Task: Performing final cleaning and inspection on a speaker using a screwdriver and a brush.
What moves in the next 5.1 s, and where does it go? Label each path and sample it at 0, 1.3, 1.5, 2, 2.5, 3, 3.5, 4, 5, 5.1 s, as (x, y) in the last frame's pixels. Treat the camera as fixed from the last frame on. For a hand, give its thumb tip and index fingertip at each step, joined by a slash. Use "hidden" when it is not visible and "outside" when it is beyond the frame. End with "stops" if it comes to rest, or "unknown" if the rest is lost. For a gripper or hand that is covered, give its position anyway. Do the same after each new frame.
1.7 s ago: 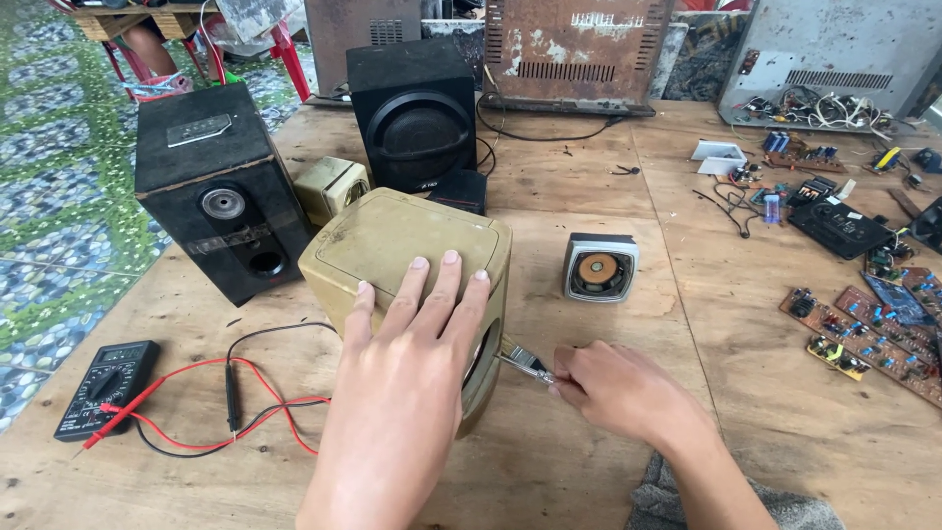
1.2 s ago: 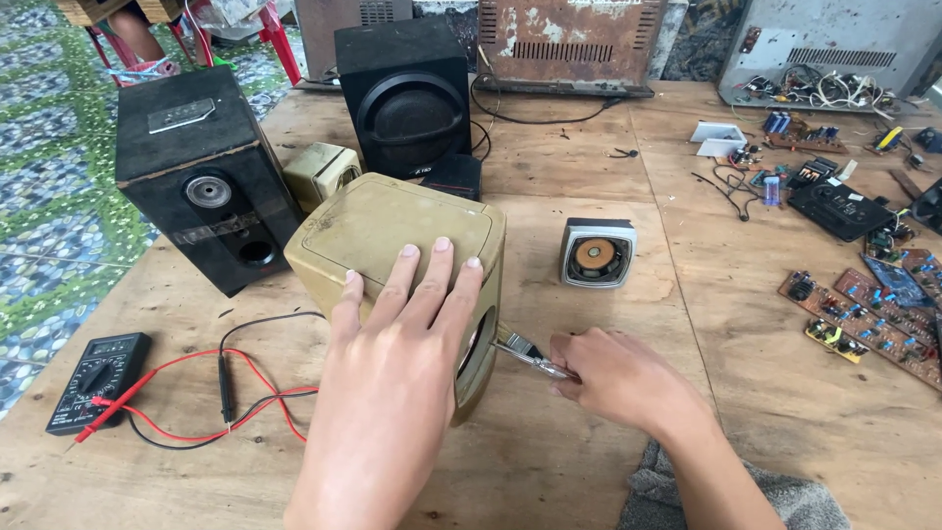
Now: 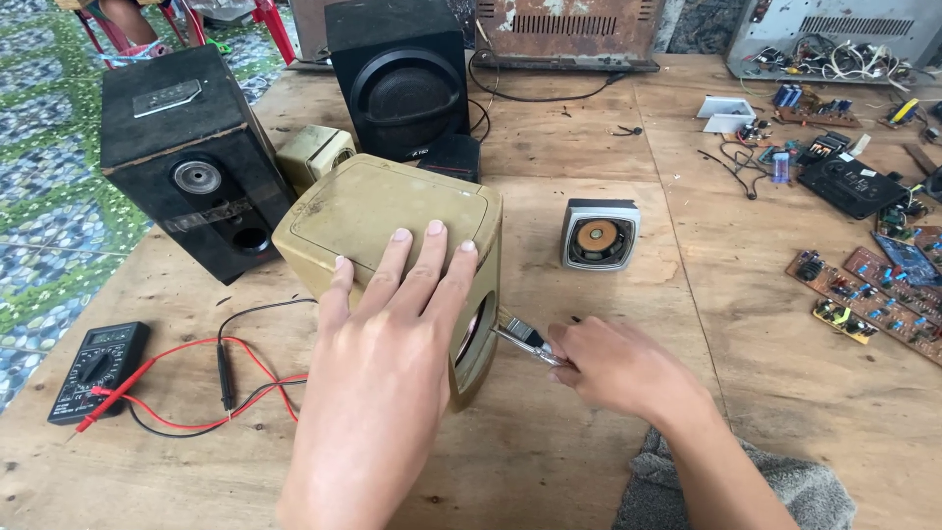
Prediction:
right hand: (557, 375)/(578, 370) (563, 373)/(584, 371) (555, 376)/(575, 375) (559, 373)/(579, 375) (560, 369)/(584, 382) (555, 367)/(573, 380) (566, 367)/(601, 385) (563, 370)/(598, 387) (562, 374)/(603, 388) (557, 373)/(593, 390)

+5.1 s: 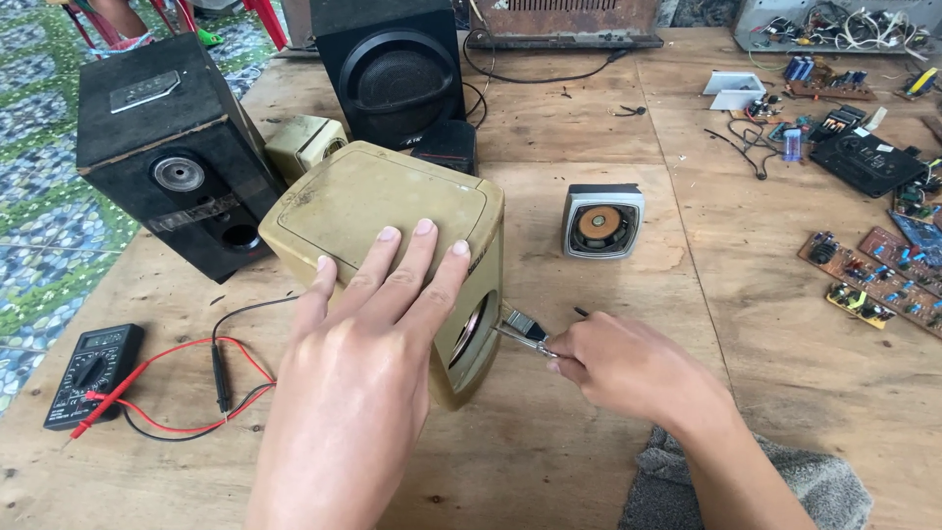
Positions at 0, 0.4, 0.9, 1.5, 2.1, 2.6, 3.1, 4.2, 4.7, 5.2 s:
left hand: (402, 336)/(455, 251) (404, 341)/(455, 250) (401, 344)/(455, 250) (402, 344)/(457, 250) (410, 344)/(461, 252) (411, 341)/(461, 250) (415, 336)/(462, 255) stops
right hand: (558, 365)/(595, 383) (560, 366)/(596, 382) (567, 367)/(604, 380) (569, 369)/(606, 385) (571, 372)/(603, 383) (564, 377)/(579, 374) (563, 375)/(580, 372) (565, 377)/(577, 374) (567, 374)/(576, 371) (564, 375)/(578, 380)

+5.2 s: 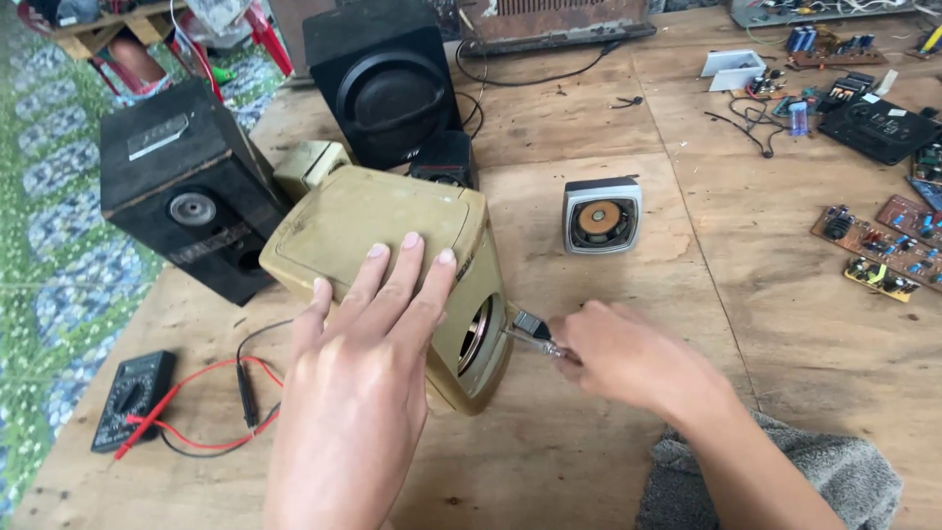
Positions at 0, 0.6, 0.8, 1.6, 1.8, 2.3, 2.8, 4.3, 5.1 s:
clear-handled tester screwdriver: (549, 347) (551, 350) (558, 354) (558, 351) (563, 352) (556, 349) (551, 349) (501, 293) (587, 338)
left hand: (409, 335)/(445, 257) (412, 331)/(446, 256) (414, 331)/(447, 257) (423, 327)/(445, 257) (417, 329)/(447, 257) (423, 327)/(448, 258) (418, 325)/(447, 257) (393, 330)/(437, 251) (398, 318)/(444, 248)
right hand: (566, 366)/(580, 370) (565, 370)/(578, 374) (562, 368)/(579, 373) (561, 367)/(590, 373) (564, 366)/(580, 373) (555, 369)/(583, 373) (553, 364)/(578, 365) (599, 303)/(605, 324) (606, 352)/(614, 335)

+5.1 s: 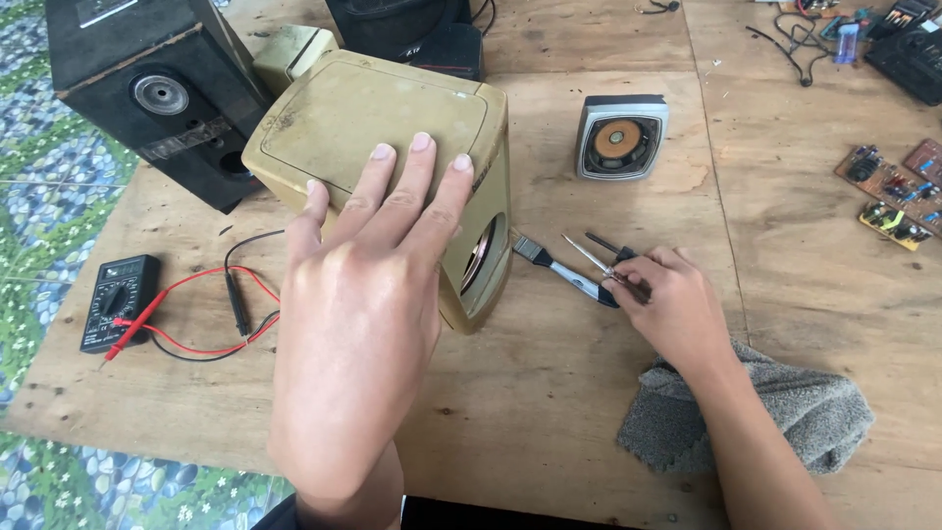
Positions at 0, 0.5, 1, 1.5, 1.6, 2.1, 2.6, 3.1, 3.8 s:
small paintbrush with grey and black handle: (568, 274) (584, 267) (614, 249) (579, 283) (594, 265) (600, 254) (588, 280) (589, 258) (618, 255)
left hand: (405, 240)/(460, 164) (408, 236)/(462, 162) (420, 230)/(464, 165) (435, 226)/(471, 162) (428, 226)/(469, 164) (413, 232)/(468, 163) (407, 246)/(465, 166) stops
right hand: (608, 287)/(618, 271) (592, 290)/(597, 274) (624, 272)/(623, 259) (602, 295)/(601, 285) (605, 292)/(606, 281) (616, 277)/(618, 268) (618, 291)/(617, 280) (620, 293)/(624, 276) (649, 295)/(653, 275)

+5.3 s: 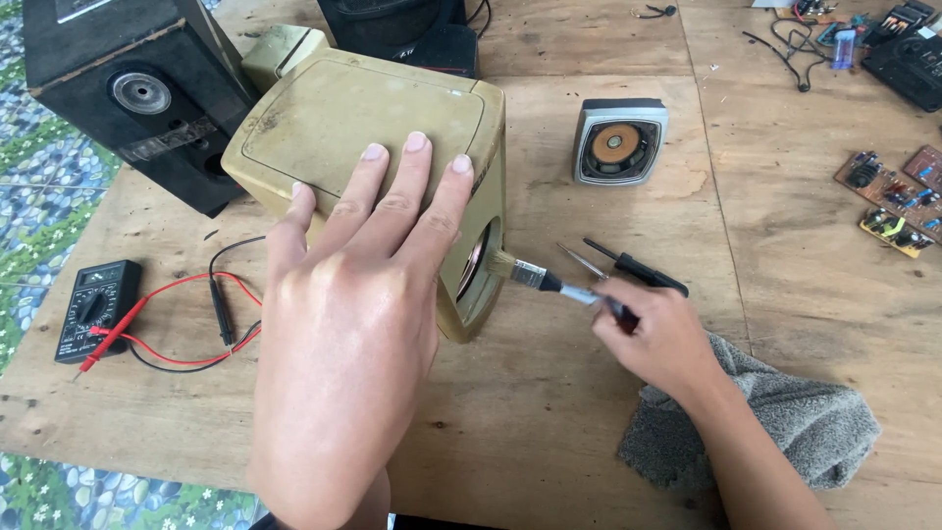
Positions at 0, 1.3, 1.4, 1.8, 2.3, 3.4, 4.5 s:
black-handled screwdriver: (636, 268) (649, 238) (608, 260) (559, 275) (560, 272) stops
left hand: (400, 251)/(461, 163) (395, 250)/(456, 165) (393, 246)/(458, 164) (390, 246)/(460, 162) (415, 227)/(464, 166) (399, 238)/(460, 162) (404, 244)/(463, 164)
right hand: (608, 310)/(594, 309) (679, 265)/(681, 254) (632, 284)/(646, 260) (576, 300)/(585, 278) (573, 296)/(581, 276) (580, 294)/(588, 270) (580, 293)/(588, 271)

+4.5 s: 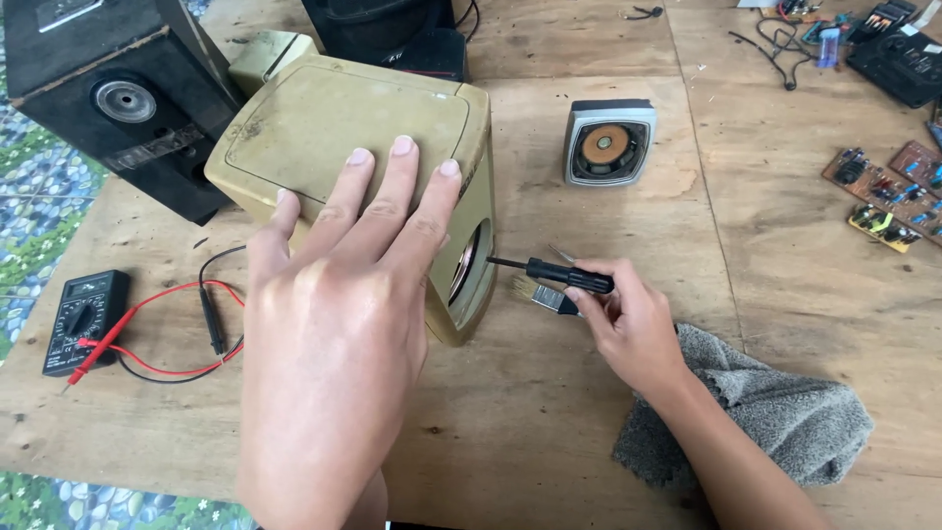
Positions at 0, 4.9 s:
black-handled screwdriver: (553, 271) (683, 287)
right hand: (572, 296)/(580, 273) (684, 356)/(696, 323)

